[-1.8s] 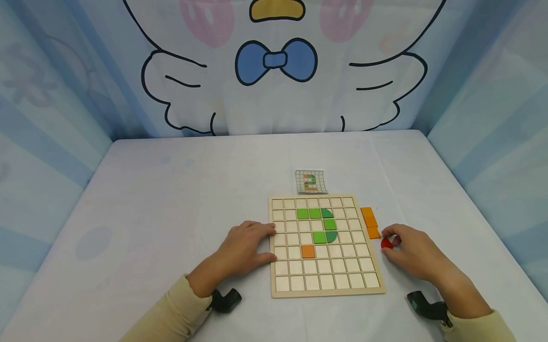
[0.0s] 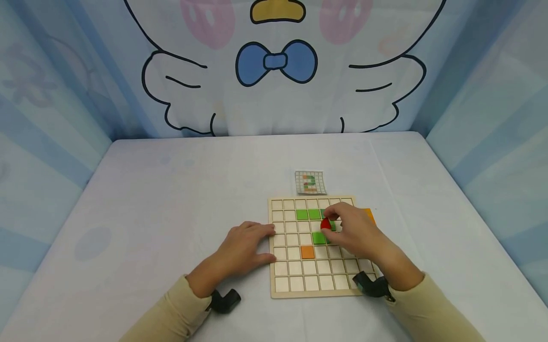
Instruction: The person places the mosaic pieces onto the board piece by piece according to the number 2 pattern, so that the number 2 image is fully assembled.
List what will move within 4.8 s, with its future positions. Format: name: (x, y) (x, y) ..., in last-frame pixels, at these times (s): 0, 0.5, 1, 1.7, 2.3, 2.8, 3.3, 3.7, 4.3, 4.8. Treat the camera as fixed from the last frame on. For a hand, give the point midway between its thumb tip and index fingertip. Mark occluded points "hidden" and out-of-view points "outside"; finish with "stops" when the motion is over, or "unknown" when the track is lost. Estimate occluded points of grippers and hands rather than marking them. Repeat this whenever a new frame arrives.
red quarter-circle tile: (325, 224) (314, 229) (307, 234) (306, 237) stops
right hand: (325, 222) (312, 227) (306, 231) (303, 234) (302, 233) (302, 236) (303, 238) (304, 239) (307, 237) (325, 231)

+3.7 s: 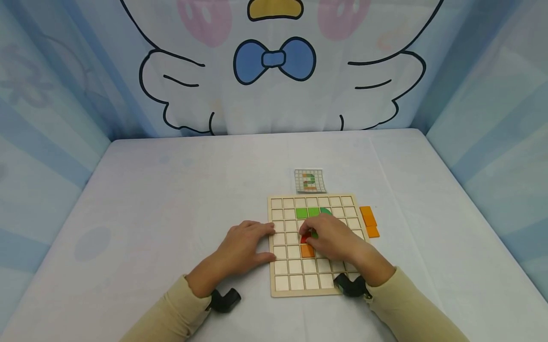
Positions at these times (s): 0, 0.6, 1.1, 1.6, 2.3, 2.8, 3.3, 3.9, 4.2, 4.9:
right hand: (304, 238) (307, 236) (325, 230) (359, 214) (372, 224) stops

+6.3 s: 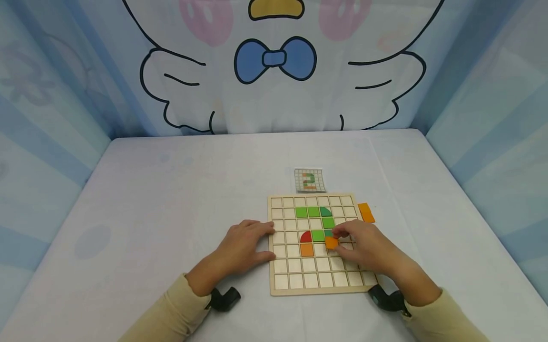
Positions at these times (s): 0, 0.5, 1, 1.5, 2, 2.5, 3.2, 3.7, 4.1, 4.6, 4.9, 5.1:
orange square tile: (331, 243) (317, 256) (312, 263) stops
right hand: (335, 240) (321, 252) (316, 261) (313, 263) (313, 263) (314, 262) (336, 232) (370, 214) stops

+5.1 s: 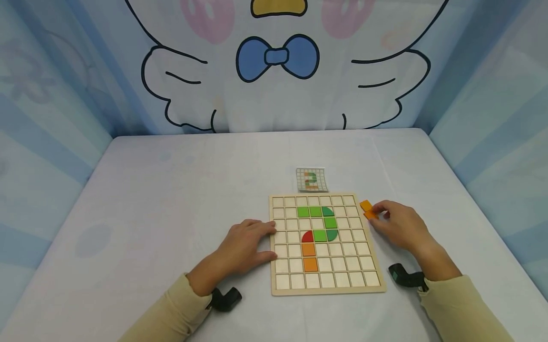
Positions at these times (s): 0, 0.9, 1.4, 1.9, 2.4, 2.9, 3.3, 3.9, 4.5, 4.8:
orange square tile: (371, 215) (373, 216) (358, 223) (340, 236) (331, 248) (326, 260) stops
right hand: (372, 215) (374, 214) (362, 221) (343, 234) (333, 246) (328, 258) stops

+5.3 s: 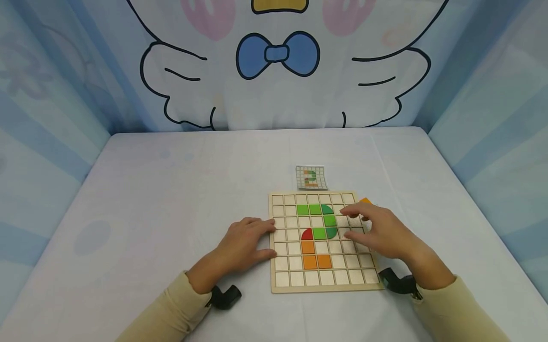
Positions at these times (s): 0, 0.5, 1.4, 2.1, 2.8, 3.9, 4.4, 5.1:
orange square tile: (366, 201) (366, 201) (366, 208) (369, 209) (362, 212) (346, 240) (340, 251) (337, 256)
right hand: (344, 223) (362, 203) (365, 206) (367, 206) (361, 210) (343, 238) (337, 248) (335, 253)

